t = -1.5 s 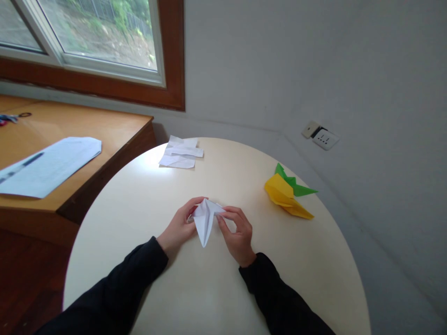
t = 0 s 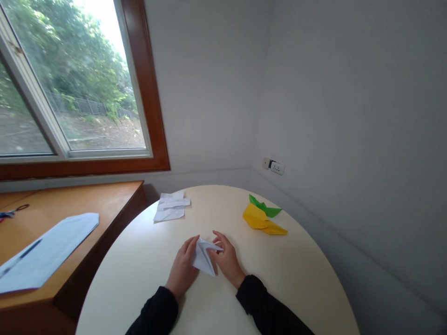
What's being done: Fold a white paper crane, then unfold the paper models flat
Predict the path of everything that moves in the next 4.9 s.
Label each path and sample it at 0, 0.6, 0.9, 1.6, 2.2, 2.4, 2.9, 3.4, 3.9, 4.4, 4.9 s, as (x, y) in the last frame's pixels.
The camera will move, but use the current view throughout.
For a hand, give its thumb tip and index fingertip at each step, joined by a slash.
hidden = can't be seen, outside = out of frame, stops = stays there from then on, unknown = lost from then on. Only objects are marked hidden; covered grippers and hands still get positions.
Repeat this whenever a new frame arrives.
white origami paper: (205, 254) (194, 228) (189, 218) (196, 215) (198, 215) (198, 216) (196, 214) (198, 214) (199, 216) stops
left hand: (192, 262)/(200, 236) (190, 232)/(186, 224) (190, 221)/(190, 223) (196, 220)/(196, 222) (195, 217)/(197, 220) (193, 216)/(196, 219) (187, 214)/(193, 214) stops
right hand: (211, 248)/(212, 233) (211, 236)/(220, 218) (201, 229)/(200, 217) (204, 221)/(204, 211) (205, 220)/(208, 211) (206, 220)/(209, 211) (205, 222)/(203, 211) (204, 222)/(204, 211) (205, 221)/(204, 213) (209, 219)/(216, 207) (212, 217)/(213, 210)

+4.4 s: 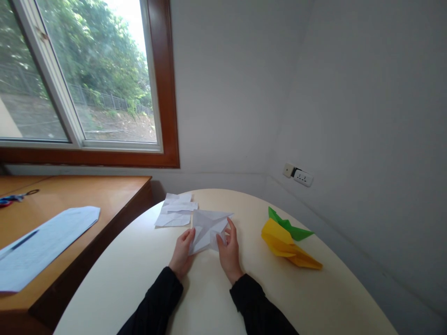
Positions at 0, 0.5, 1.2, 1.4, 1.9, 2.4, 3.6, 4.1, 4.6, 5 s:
white origami paper: (209, 229) (207, 231) (203, 234) (205, 230) (210, 223) (213, 221) (216, 236) (216, 234) (216, 231) (214, 234)
left hand: (197, 228)/(200, 232) (197, 227)/(200, 227) (196, 228)/(194, 228) (198, 230)/(191, 225) (199, 231)/(198, 225) (200, 233)/(201, 229) (203, 250)/(212, 255) (209, 248)/(213, 237) (209, 246)/(212, 244) (208, 254)/(215, 250)
right hand: (218, 234)/(228, 219) (223, 231)/(224, 222) (213, 235)/(215, 230) (216, 233)/(218, 229) (221, 232)/(219, 230) (231, 233)/(234, 227) (225, 242)/(228, 246) (227, 239)/(230, 243) (226, 246)/(226, 244) (225, 250)/(218, 246)

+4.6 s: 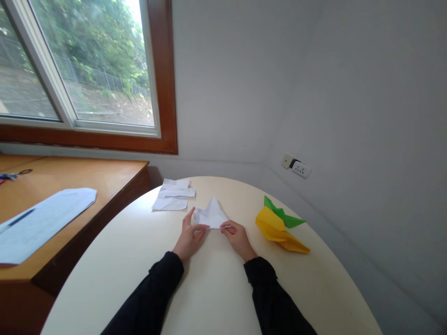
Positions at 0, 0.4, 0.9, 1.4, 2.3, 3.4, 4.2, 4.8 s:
right hand: (221, 229)/(221, 228) (219, 233)/(214, 230) (218, 230)/(214, 231) (218, 226)/(216, 224) (219, 225)/(218, 229) (221, 224)/(220, 215) (225, 220)/(225, 220) (217, 226)/(216, 222)

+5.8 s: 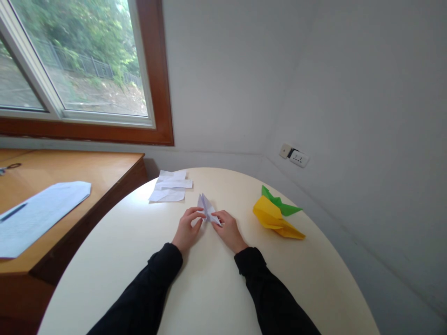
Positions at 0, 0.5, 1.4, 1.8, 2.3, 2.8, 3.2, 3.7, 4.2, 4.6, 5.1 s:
left hand: (200, 219)/(206, 218) (203, 220)/(209, 218) (205, 222)/(210, 219) (207, 223)/(211, 218) (204, 220)/(207, 217) (204, 219)/(207, 219) (205, 219)/(208, 220) (206, 219)/(209, 225) (210, 221)/(209, 221) (207, 219)/(207, 220) (200, 215)/(200, 217)

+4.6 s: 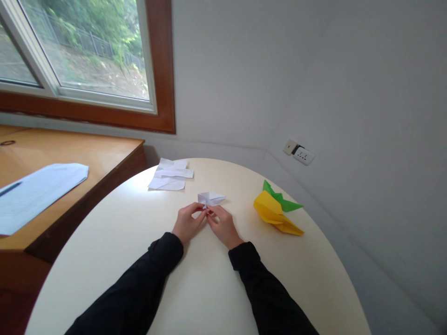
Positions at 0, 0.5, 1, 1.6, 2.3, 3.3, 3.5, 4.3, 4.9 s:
left hand: (207, 210)/(206, 210) (200, 206)/(200, 207) (199, 206)/(201, 205) (196, 203)/(197, 200) (193, 201)/(192, 201) (199, 203)/(196, 203) (199, 202)/(196, 202) (207, 209)/(198, 195) (206, 208)/(206, 204)
right hand: (209, 214)/(203, 208) (210, 213)/(206, 209) (210, 211)/(209, 201) (214, 210)/(208, 205) (215, 210)/(208, 204) (214, 208)/(211, 203) (212, 209)/(210, 205) (214, 209)/(213, 200) (210, 210)/(207, 209)

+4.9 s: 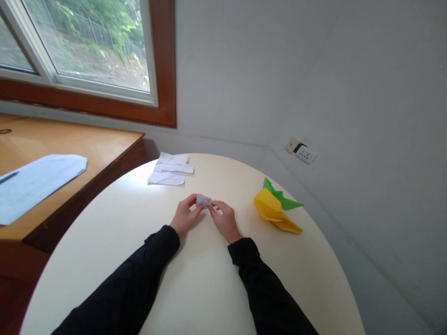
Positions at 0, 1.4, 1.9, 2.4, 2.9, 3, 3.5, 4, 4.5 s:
left hand: (206, 204)/(206, 200) (205, 199)/(200, 203) (204, 198)/(199, 204) (205, 200)/(200, 205) (200, 195)/(197, 205) (199, 194)/(196, 205) (196, 193)/(195, 205) (198, 193)/(196, 207) (202, 196)/(201, 206)

